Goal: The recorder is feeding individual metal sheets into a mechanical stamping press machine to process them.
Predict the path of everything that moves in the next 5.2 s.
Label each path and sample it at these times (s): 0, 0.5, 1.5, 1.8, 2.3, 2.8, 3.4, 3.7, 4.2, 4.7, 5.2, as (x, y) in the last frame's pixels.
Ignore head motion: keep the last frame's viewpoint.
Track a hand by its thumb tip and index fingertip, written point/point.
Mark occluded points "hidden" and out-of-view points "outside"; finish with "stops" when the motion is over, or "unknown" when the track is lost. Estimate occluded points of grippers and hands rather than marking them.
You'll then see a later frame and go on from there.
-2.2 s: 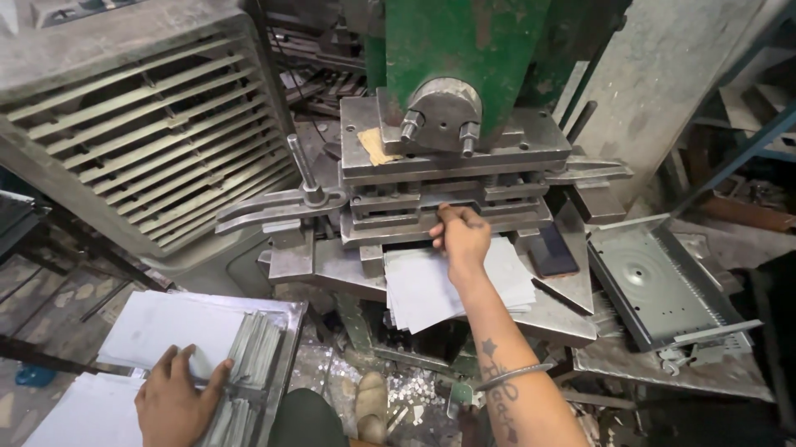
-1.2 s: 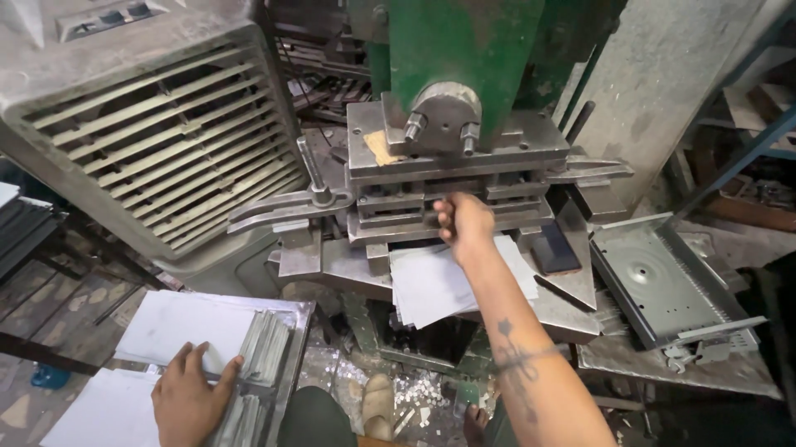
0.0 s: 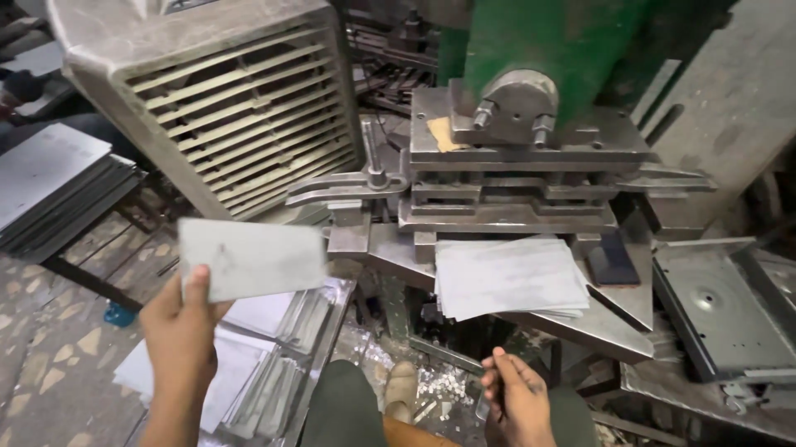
grey metal sheet: (252, 260) (517, 233) (523, 200) (525, 199) (523, 205) (525, 285) (514, 286) stops
grey metal sheet: (255, 310) (255, 310) (255, 310) (255, 310) (255, 310) (255, 310) (252, 246) (229, 269) (243, 281) (198, 260) (496, 247)
left hand: (198, 272)/(207, 266) (445, 231)/(447, 234) (292, 328)/(259, 308) (294, 328)/(261, 308) (294, 328)/(262, 308) (300, 307)/(247, 285) (246, 266)/(241, 248) (257, 281)/(252, 267) (289, 321)/(295, 285) (181, 265)/(177, 257) (428, 240)/(426, 229)
right hand: (502, 353)/(489, 364) (511, 263)/(499, 266) (519, 206)/(509, 214) (520, 206)/(510, 214) (516, 208)/(507, 205) (521, 319)/(517, 319) (508, 332)/(499, 348) (501, 342)/(494, 358) (508, 358)/(500, 371) (502, 364)/(493, 378) (496, 276)/(488, 271)

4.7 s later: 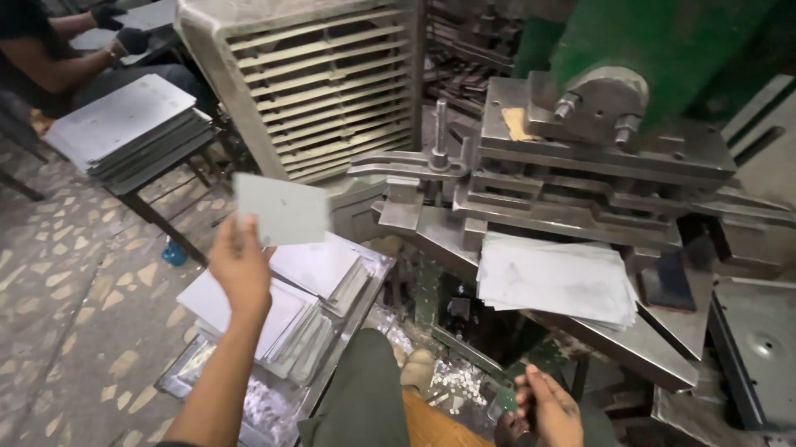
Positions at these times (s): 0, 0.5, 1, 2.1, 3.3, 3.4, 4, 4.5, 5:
grey metal sheet: (282, 211) (555, 245) (560, 219) (593, 216) (570, 214) (574, 213) (584, 207) (583, 210) (587, 279)
left hand: (251, 219)/(247, 212) (481, 231)/(480, 221) (439, 244)/(445, 243) (321, 296)/(307, 280) unknown
right hand: (533, 369)/(520, 380) (546, 277)/(538, 271) (549, 226)/(544, 228) (561, 219)/(554, 213) (564, 218)/(559, 219) (570, 220)/(561, 217) (580, 215)/(565, 217) (578, 218)/(569, 217) (575, 310)/(570, 313)

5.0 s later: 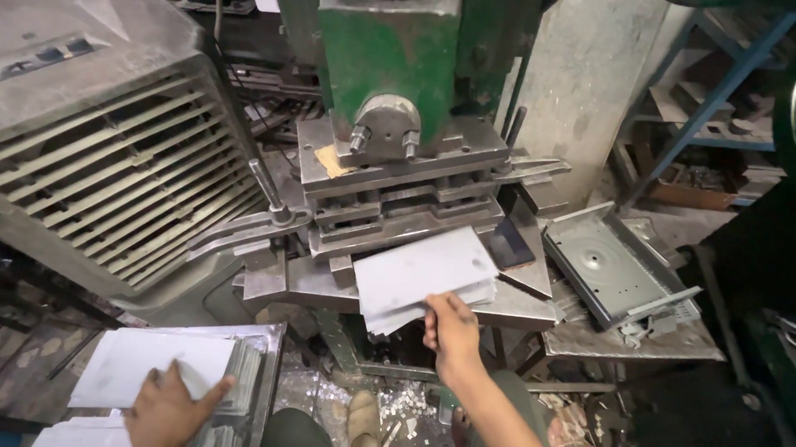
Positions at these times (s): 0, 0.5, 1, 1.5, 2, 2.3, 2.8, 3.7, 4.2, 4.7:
grey metal sheet: (425, 268) (400, 290) stops
grey metal sheet: (155, 368) (156, 351) (389, 255) (421, 216) (387, 237) (413, 227) (406, 203) (408, 205) stops
left hand: (230, 382)/(174, 364) (149, 378)/(144, 370) (323, 279)/(328, 273) (311, 275)/(322, 268) (172, 397)/(154, 392) (173, 403)/(155, 397) (173, 404)/(158, 401) stops
right hand: (431, 297)/(428, 302) (441, 304)/(431, 324) (408, 295)/(401, 283) (405, 225)/(402, 227) (420, 232)/(415, 233) (424, 237)/(422, 236) (395, 215)/(389, 215) (401, 216)/(396, 216) stops

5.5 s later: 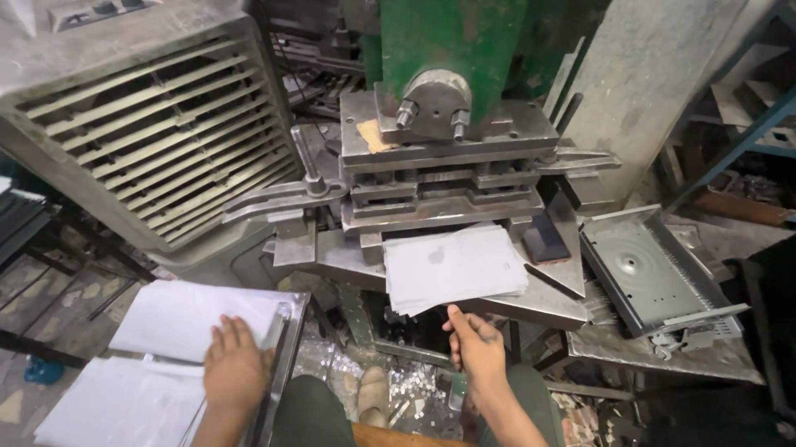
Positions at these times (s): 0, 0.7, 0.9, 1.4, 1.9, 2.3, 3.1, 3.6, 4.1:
grey metal sheet: (195, 320) (393, 249) (440, 220) (452, 186) (448, 190) (446, 188) (447, 191) (451, 269) (438, 270)
grey metal sheet: hidden (185, 321) (185, 321) (185, 321) (185, 321) (185, 321) (185, 321) (189, 315) (411, 246)
left hand: (269, 347)/(235, 316) (324, 267)/(332, 259) (376, 227)/(379, 227) (281, 283)/(288, 277) (272, 347)/(223, 317) (258, 349)/(224, 316) (258, 350)/(226, 316) (215, 337)/(209, 307) (337, 255)/(337, 253)
right hand: (455, 309)/(448, 331) (424, 304)/(416, 290) (441, 245)/(433, 252) (431, 200)/(432, 201) (450, 196)/(441, 203) (450, 195)/(440, 201) (454, 200)/(447, 203) (462, 293)/(455, 308) (430, 282)/(424, 277)

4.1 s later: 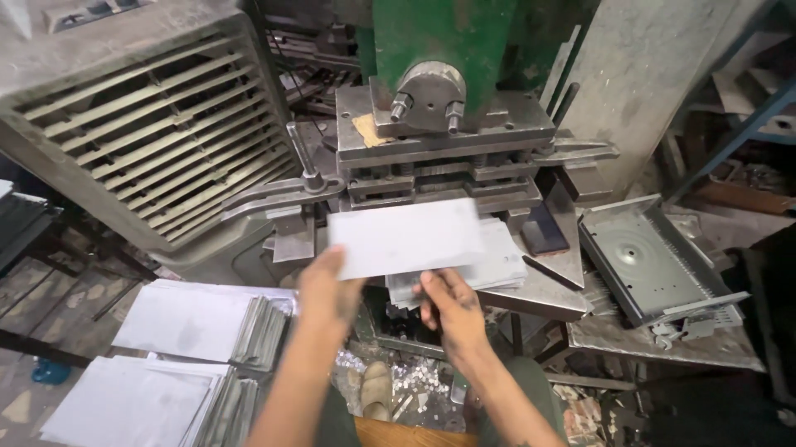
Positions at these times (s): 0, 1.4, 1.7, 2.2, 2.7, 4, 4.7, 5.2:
grey metal sheet: (405, 237) (443, 181) (441, 182) (450, 189) (451, 254) (437, 260) stops
grey metal sheet: (184, 319) (184, 319) (184, 319) (184, 319) (157, 291) (430, 196) (444, 177) (444, 182)
left hand: (332, 248)/(333, 246) (248, 346)/(205, 322) (249, 348)/(210, 326) (248, 351)/(212, 327) (136, 299)/(133, 302) (364, 220)/(377, 224) (250, 327)/(207, 306) (248, 341)/(213, 314)
right hand: (427, 273)/(421, 269) (453, 185)/(439, 190) (451, 185)/(438, 191) (453, 199)/(448, 201) (469, 280)/(455, 300) (431, 203)/(426, 206) (450, 189)/(437, 188) (448, 185)/(435, 190)

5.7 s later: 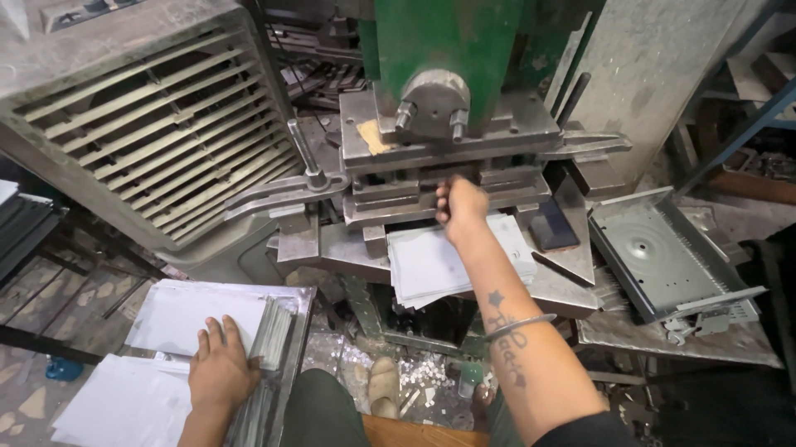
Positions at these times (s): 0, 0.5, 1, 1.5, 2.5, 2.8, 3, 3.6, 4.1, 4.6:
grey metal sheet: (450, 181) (458, 254) (453, 252) (453, 252) (453, 252) (453, 252) (453, 252) hidden hidden hidden
grey metal sheet: (197, 317) (192, 317) (257, 248) (433, 197) (438, 165) (430, 173) (430, 172) (435, 248) (435, 256) (435, 256)
grey metal sheet: hidden hidden (197, 309) (197, 309) (197, 309) (197, 309) (197, 309) (186, 301) (351, 237) (435, 179)
left hand: (256, 359)/(223, 316) (247, 348)/(222, 315) (171, 286)/(183, 277) (369, 209)/(378, 214) (259, 342)/(215, 315) (260, 338)/(216, 310) (259, 337)/(219, 310) (242, 319)/(212, 305) (260, 254)/(276, 246) (361, 203)/(379, 206)
right hand: (452, 181)/(443, 182) (466, 285)/(458, 289) (448, 296)/(436, 300) (445, 209)/(438, 216) (452, 174)/(447, 180) (454, 171)/(447, 178) (454, 169)/(447, 177) (461, 262)/(458, 263) (433, 284)/(427, 281) (428, 188)/(426, 190)

